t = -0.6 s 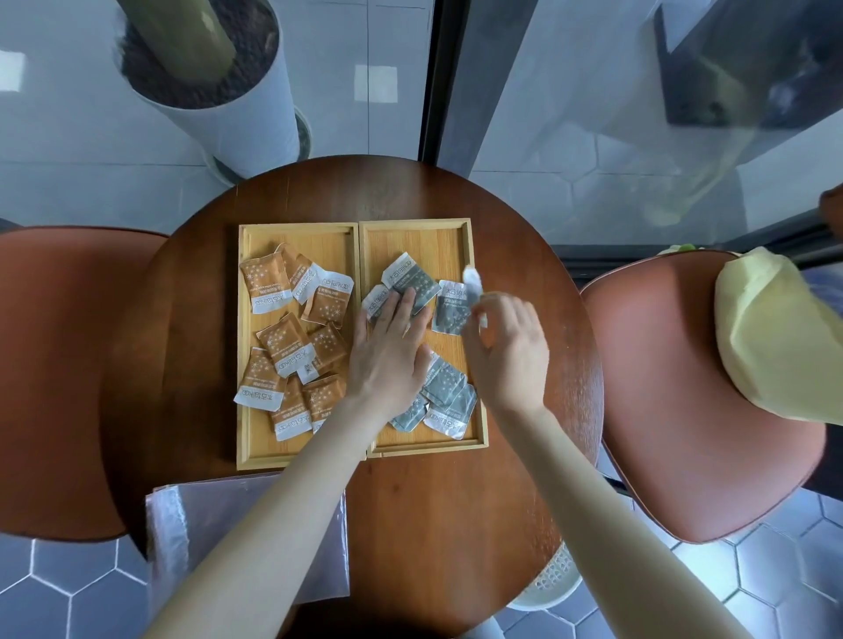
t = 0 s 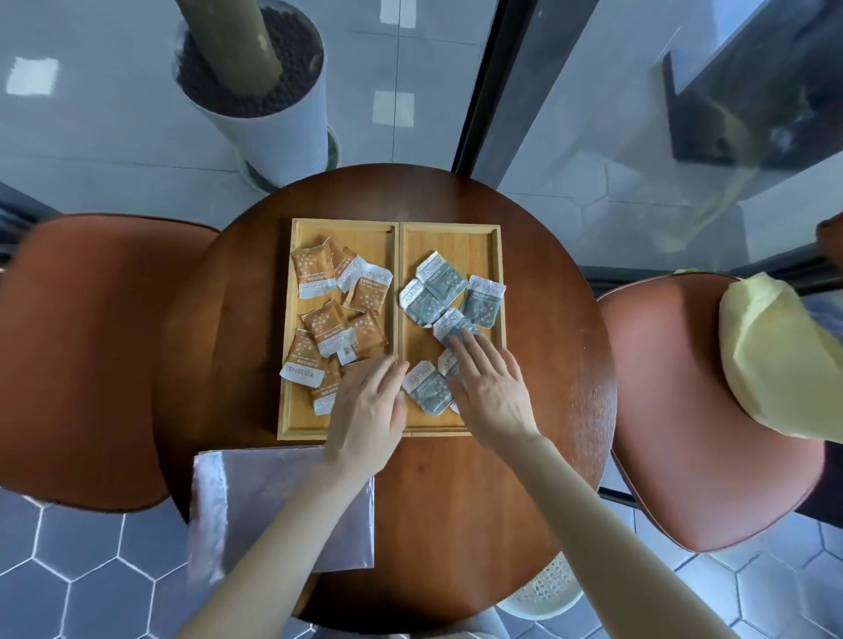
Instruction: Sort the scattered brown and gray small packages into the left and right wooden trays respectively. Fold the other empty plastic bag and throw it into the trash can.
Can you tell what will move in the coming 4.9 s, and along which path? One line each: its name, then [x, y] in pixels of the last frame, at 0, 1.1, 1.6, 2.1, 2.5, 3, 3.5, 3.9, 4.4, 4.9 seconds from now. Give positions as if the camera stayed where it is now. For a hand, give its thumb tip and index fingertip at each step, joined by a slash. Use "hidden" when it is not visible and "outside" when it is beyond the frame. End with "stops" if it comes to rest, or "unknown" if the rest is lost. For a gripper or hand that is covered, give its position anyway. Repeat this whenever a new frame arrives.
clear plastic bag: [279, 509] [288, 503] [278, 517] [270, 615] outside [343, 623] [343, 631] outside outside outside
left hand: [398, 387]/[404, 367] [220, 537]/[181, 518] [194, 569]/[193, 552] outside/[198, 601] [105, 554]/[221, 545] [266, 603]/[273, 529] [266, 626]/[277, 555] outside outside outside
right hand: [450, 374]/[456, 335] [349, 584]/[349, 516] [333, 539]/[330, 485] [319, 588]/[373, 472] outside [433, 591]/[417, 592] [436, 632]/[431, 573] outside outside outside

